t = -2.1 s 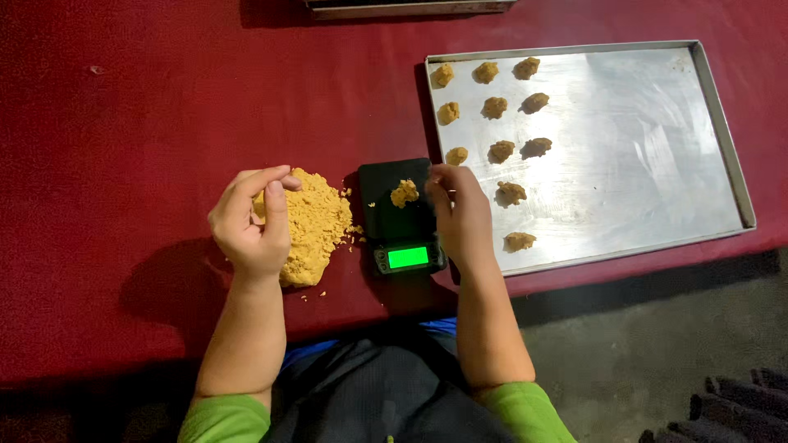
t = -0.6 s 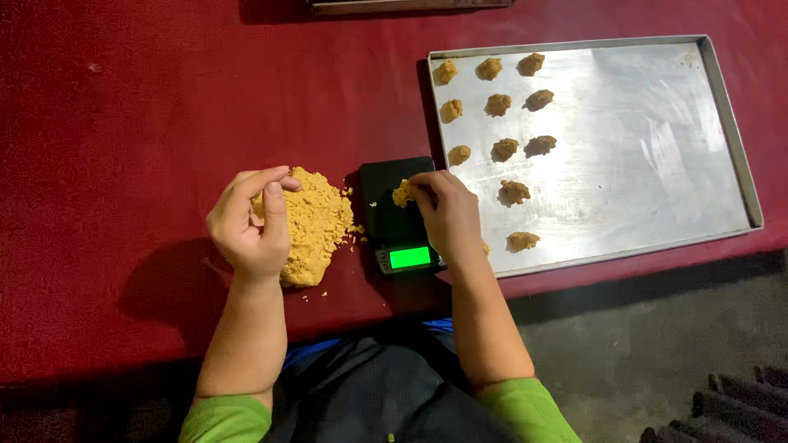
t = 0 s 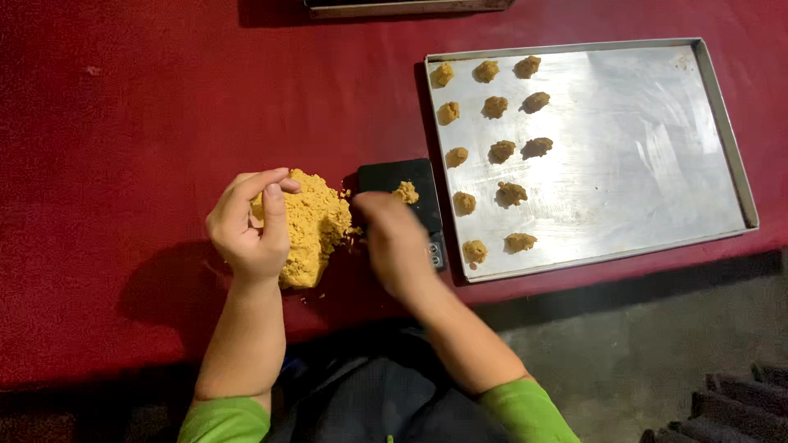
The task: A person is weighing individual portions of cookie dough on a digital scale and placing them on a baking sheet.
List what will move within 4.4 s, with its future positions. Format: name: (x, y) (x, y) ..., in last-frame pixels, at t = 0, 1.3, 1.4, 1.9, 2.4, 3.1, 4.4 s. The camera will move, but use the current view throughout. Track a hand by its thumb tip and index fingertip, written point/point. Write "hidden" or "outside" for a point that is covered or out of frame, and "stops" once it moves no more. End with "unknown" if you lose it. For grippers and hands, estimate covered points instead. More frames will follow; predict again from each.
small cookie dough portion: (406, 193) hidden hidden (392, 205) hidden hidden (559, 187)
left hand: (272, 180)/(287, 172) (272, 179)/(286, 171) (272, 179)/(285, 170) (305, 187)/(322, 176) (398, 226)/(407, 220) (380, 207)/(390, 204) (288, 170)/(301, 141)
right hand: (375, 221)/(353, 200) (364, 211)/(359, 204) (362, 215)/(361, 208) (398, 220)/(388, 210) (550, 188)/(546, 173) (541, 151)/(528, 143) (447, 182)/(438, 161)

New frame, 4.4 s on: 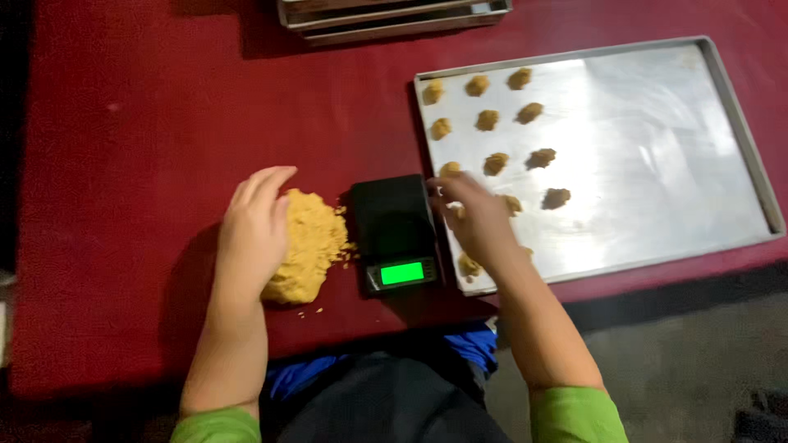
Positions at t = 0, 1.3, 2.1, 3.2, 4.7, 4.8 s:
small cookie dough portion: hidden (372, 199) (573, 247) stops
left hand: (280, 197)/(292, 170) (295, 210)/(287, 191) (306, 217)/(316, 209) (267, 211)/(281, 203) (411, 264)/(420, 257) (409, 263)/(420, 256)
right hand: (437, 201)/(427, 181) (364, 211)/(365, 196) (410, 208)/(412, 198) (402, 236)/(388, 214) (570, 248)/(570, 237) (570, 247)/(568, 233)

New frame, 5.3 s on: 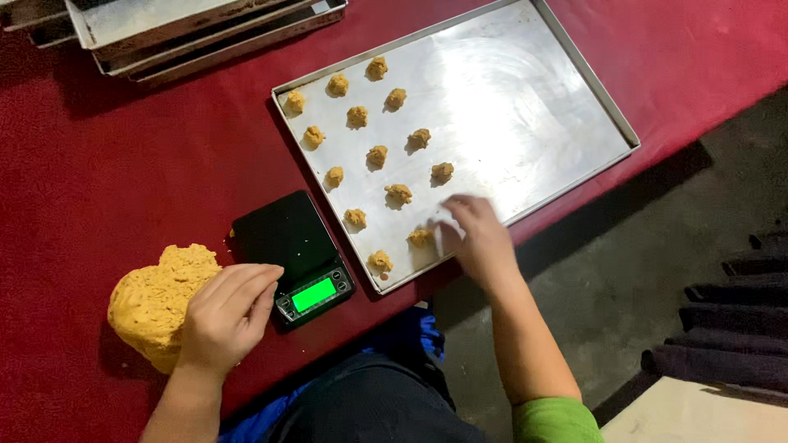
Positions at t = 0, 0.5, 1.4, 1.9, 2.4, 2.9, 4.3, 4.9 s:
small cookie dough portion: hidden hidden hidden (168, 247) (161, 259) (144, 268) (246, 255) (246, 255)
left hand: (272, 281)/(280, 275) (190, 272)/(200, 265) (149, 279)/(146, 258) (152, 278)/(150, 258) (156, 264)/(139, 245) (157, 266)/(146, 256) (180, 283)/(179, 281) (227, 291)/(226, 288)
right hand: (442, 228)/(441, 206) (423, 241)/(417, 225) (180, 270)/(162, 256) (192, 249)/(178, 236) (183, 258)/(173, 237) (181, 271)/(167, 244) (307, 227)/(304, 218) (238, 288)/(230, 287)

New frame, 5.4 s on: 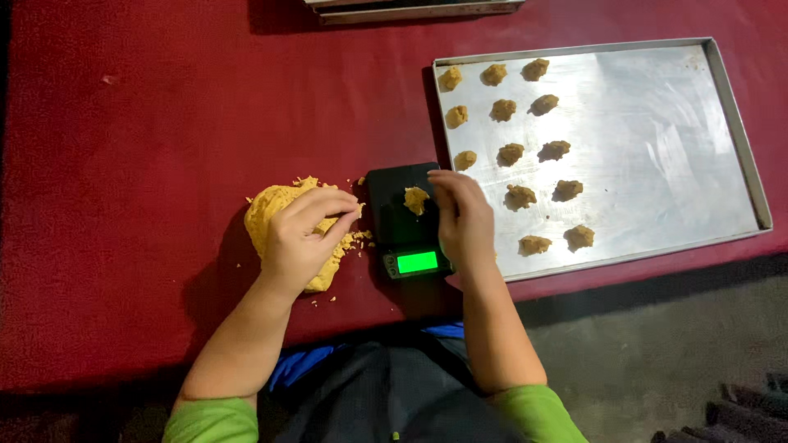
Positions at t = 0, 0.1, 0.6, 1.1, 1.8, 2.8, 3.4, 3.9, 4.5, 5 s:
small cookie dough portion: (416, 199) (416, 199) (416, 199) (416, 199) (416, 199) (411, 202) hidden hidden (596, 62) (572, 59)
left hand: (355, 211)/(358, 209) (356, 210)/(359, 208) (356, 212)/(359, 210) (369, 223)/(371, 222) (358, 214)/(358, 212) (354, 210)/(359, 205) (354, 207)/(357, 203) (372, 213)/(377, 207) (393, 207)/(392, 206) (399, 206)/(401, 203)
right hand: (441, 185)/(430, 181) (451, 183)/(438, 177) (449, 187)/(445, 176) (372, 226)/(372, 218) (445, 187)/(433, 185) (413, 204)/(404, 197) (407, 201)/(396, 193) (424, 210)/(410, 203) (581, 66)/(580, 56) (568, 71)/(565, 74)

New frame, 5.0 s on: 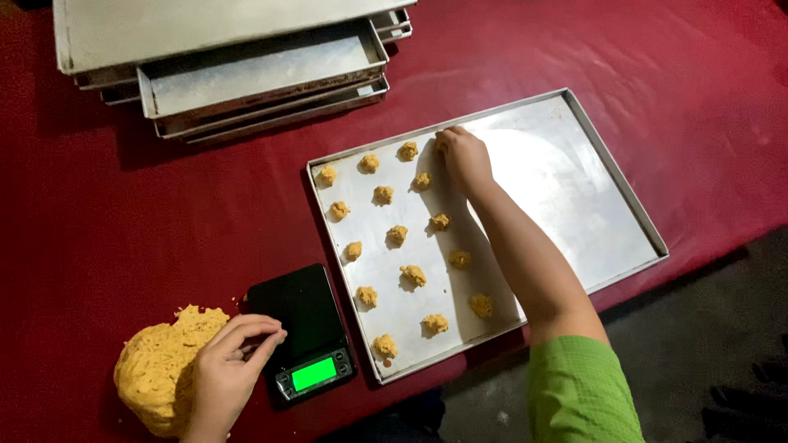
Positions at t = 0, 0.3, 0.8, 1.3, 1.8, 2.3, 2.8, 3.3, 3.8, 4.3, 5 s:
small cookie dough portion: hidden hidden hidden hidden hidden (187, 354) (291, 320) (293, 330) (293, 330) (289, 332) (287, 315)
large mound of yellow cookie dough: (172, 368) (172, 368) (172, 368) (172, 368) (184, 383) (180, 389) (191, 378) stops
left hand: (280, 336)/(281, 333) (273, 339)/(274, 337) (258, 363)/(255, 359) (102, 375)/(124, 359) (41, 406)/(120, 348) (39, 408)/(122, 359) (123, 359)/(138, 349) (150, 325)/(156, 320) (163, 328)/(172, 316) (165, 327)/(173, 315) (170, 327)/(179, 313)
right hand: (446, 150)/(444, 153) (448, 153)/(439, 151) (260, 377)/(246, 374) (175, 395)/(178, 371) (162, 401)/(140, 380) (187, 366)/(182, 347) (292, 318)/(294, 312) (314, 295)/(316, 291) (317, 299)/(315, 295) (301, 329)/(285, 313) (293, 330)/(288, 322)

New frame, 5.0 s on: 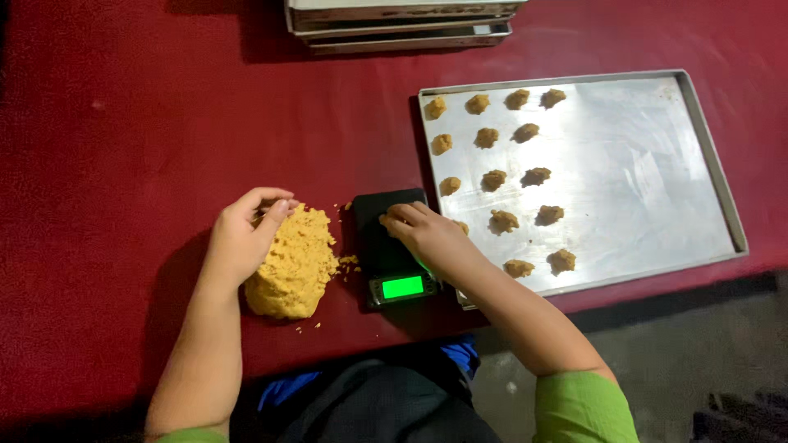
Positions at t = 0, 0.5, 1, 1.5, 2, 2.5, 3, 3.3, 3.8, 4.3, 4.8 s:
small cookie dough portion: (387, 220) (412, 213) (590, 123) (561, 125) (561, 135) stops
small cookie dough portion: hidden hidden hidden hidden hidden hidden hidden hidden (313, 219) (316, 228) (322, 248)
left hand: (288, 204)/(294, 195) (280, 205)/(288, 189) (290, 201)/(301, 191) (293, 205)/(301, 201) (283, 204)/(286, 199) (264, 179)/(267, 157) (282, 212)/(286, 192) (272, 207)/(265, 181) (275, 210)/(274, 189) (316, 237)/(309, 214) (335, 253)/(331, 238)
right hand: (392, 234)/(387, 226) (418, 228)/(407, 215) (580, 132)/(587, 113) (559, 96)/(564, 79) (559, 84)/(556, 73) (509, 132)/(504, 117) (331, 247)/(307, 210) (326, 229)/(287, 206) (326, 229)/(318, 217) (326, 241)/(322, 214) (336, 255)/(327, 241)

